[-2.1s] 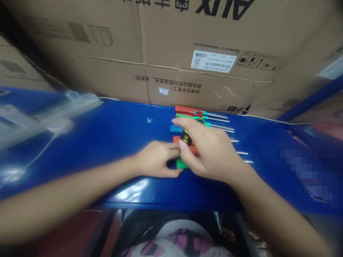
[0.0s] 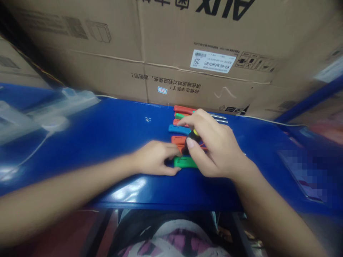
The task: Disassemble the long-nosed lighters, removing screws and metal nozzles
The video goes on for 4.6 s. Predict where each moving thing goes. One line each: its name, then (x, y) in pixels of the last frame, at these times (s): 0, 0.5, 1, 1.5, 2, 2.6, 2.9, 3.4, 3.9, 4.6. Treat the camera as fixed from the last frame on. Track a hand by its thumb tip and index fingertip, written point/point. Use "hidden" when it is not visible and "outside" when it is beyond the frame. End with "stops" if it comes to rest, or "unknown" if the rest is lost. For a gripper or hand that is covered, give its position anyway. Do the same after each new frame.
orange long-nosed lighter: (181, 151) (181, 151) (180, 150) (180, 151) (180, 150) (180, 151) (180, 150) (181, 151) (182, 151) (199, 152)
right hand: (188, 140)/(180, 128) (187, 137)/(183, 137) (181, 140)/(183, 137) (182, 144)/(174, 125) (189, 141)/(178, 124) (189, 143)/(180, 111) (189, 139)/(179, 116) (184, 142)/(179, 121) (188, 141)/(181, 117) (185, 146)/(182, 135)

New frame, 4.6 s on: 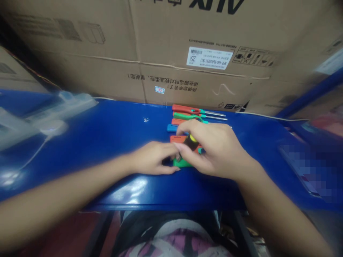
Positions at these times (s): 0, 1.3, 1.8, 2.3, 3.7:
black and yellow screwdriver: (189, 143) (190, 144) (189, 140) (192, 141) (215, 135)
orange long-nosed lighter: (197, 151) (197, 152) (196, 150) (182, 151) (205, 151)
left hand: (177, 169)/(176, 163) (177, 169)/(176, 162) (178, 169)/(175, 162) (179, 170)/(177, 161) (182, 162)/(176, 161)
right hand: (182, 146)/(178, 134) (185, 150)/(181, 139) (187, 145)/(177, 124) (191, 142)/(180, 123) (203, 136)/(204, 140)

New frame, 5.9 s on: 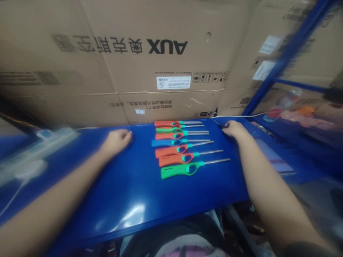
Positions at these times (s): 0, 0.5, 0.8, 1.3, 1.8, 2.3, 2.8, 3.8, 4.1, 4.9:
green long-nosed lighter: (190, 168) (190, 168) (189, 172) (181, 182) (174, 180) (172, 182) stops
orange long-nosed lighter: (185, 158) (185, 158) (185, 158) (185, 158) (185, 158) (181, 168) (161, 180) (166, 171) (166, 180) (155, 180)
orange long-nosed lighter: (181, 149) (181, 149) (181, 149) (181, 149) (181, 149) (181, 149) (181, 149) (172, 163) (163, 157) (163, 157)
left hand: (132, 133)/(127, 141) (163, 159)/(162, 161) (183, 183)/(187, 170) (178, 192)/(172, 184) (174, 186)/(166, 181) (179, 173)/(173, 171) (166, 179)/(157, 187) (176, 166)/(166, 170) (174, 175)/(165, 181) (159, 177)/(153, 179)
right hand: (224, 133)/(224, 128) (202, 154)/(200, 154) (198, 172)/(196, 168) (188, 181)/(195, 180) (197, 157)/(194, 158) (184, 172)/(188, 170) (195, 171)/(201, 173) (180, 165)/(186, 164) (180, 178)/(188, 176) (194, 172)/(200, 175)

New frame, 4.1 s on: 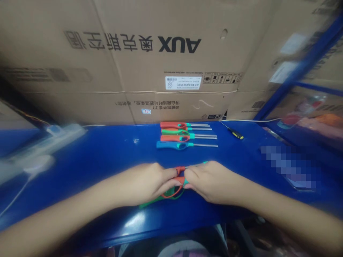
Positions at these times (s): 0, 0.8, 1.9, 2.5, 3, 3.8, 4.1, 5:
orange long-nosed lighter: (170, 188) (159, 187) hidden (172, 176) stops
blue long-nosed lighter: (181, 146) (181, 146) (176, 179) (154, 179) (167, 176) (169, 153) stops
orange long-nosed lighter: (183, 138) (183, 138) (183, 138) (183, 138) (183, 138) (183, 139) (177, 148) (170, 144)
left hand: (179, 184)/(169, 189) (163, 185)/(156, 185) (175, 185)/(170, 178) (150, 191)/(152, 181) (166, 186)/(162, 176) (173, 147)/(171, 144) (173, 154)/(170, 150) (171, 143)/(165, 148)
right hand: (186, 187)/(194, 184) (201, 181)/(207, 185) (183, 181)/(190, 180) (197, 175)/(204, 180) (190, 180)/(199, 183) (191, 139)/(192, 137) (186, 148)/(185, 146) (191, 137)/(190, 134)

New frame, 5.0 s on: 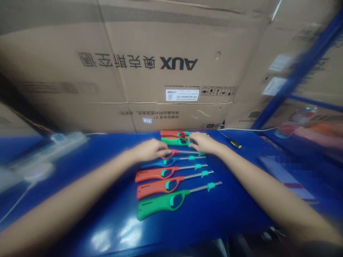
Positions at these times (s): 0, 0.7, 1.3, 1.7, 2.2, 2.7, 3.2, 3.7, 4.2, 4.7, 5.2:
green long-nosed lighter: (182, 142) (175, 190) (175, 217) (175, 233) (177, 223) (180, 244) (155, 212) (170, 194) (171, 185) (170, 147) (167, 147)
left hand: (171, 152)/(164, 157) (176, 203)/(169, 194) (171, 228)/(165, 217) (170, 255)/(166, 236) (172, 239)/(167, 224) outside/(166, 241) (153, 217)/(154, 205) (167, 201)/(162, 186) (171, 194)/(163, 181) (174, 151)/(167, 150) (169, 139)/(169, 139)
right hand: (190, 145)/(190, 143) (190, 189)/(194, 190) (187, 220)/(195, 221) (188, 239)/(198, 233) (191, 229)/(199, 232) (194, 248)/(204, 245) (208, 205)/(219, 211) (199, 191)/(205, 193) (197, 182)/(201, 184) (192, 133)/(191, 137) (191, 139)/(191, 141)

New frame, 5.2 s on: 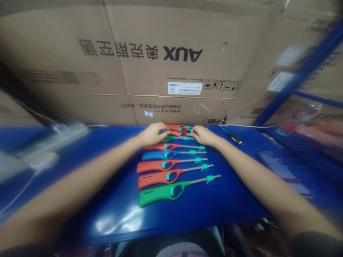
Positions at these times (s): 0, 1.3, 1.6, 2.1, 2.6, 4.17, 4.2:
orange long-nosed lighter: (181, 133) (163, 141) (165, 133) stops
red long-nosed lighter: (181, 129) (181, 129) (183, 131) (187, 128) (173, 170) (149, 175) (149, 175)
left hand: (170, 132)/(170, 133) (166, 149)/(162, 144) (166, 139)/(164, 132) (171, 114)/(177, 127) (181, 190)/(177, 185) (150, 186)/(150, 186) (150, 186)/(150, 185)
right hand: (191, 134)/(192, 136) (196, 132)/(193, 132) (193, 133)/(193, 132) (189, 136)/(194, 139) (187, 175)/(192, 174) (205, 173)/(210, 173) (204, 172)/(210, 173)

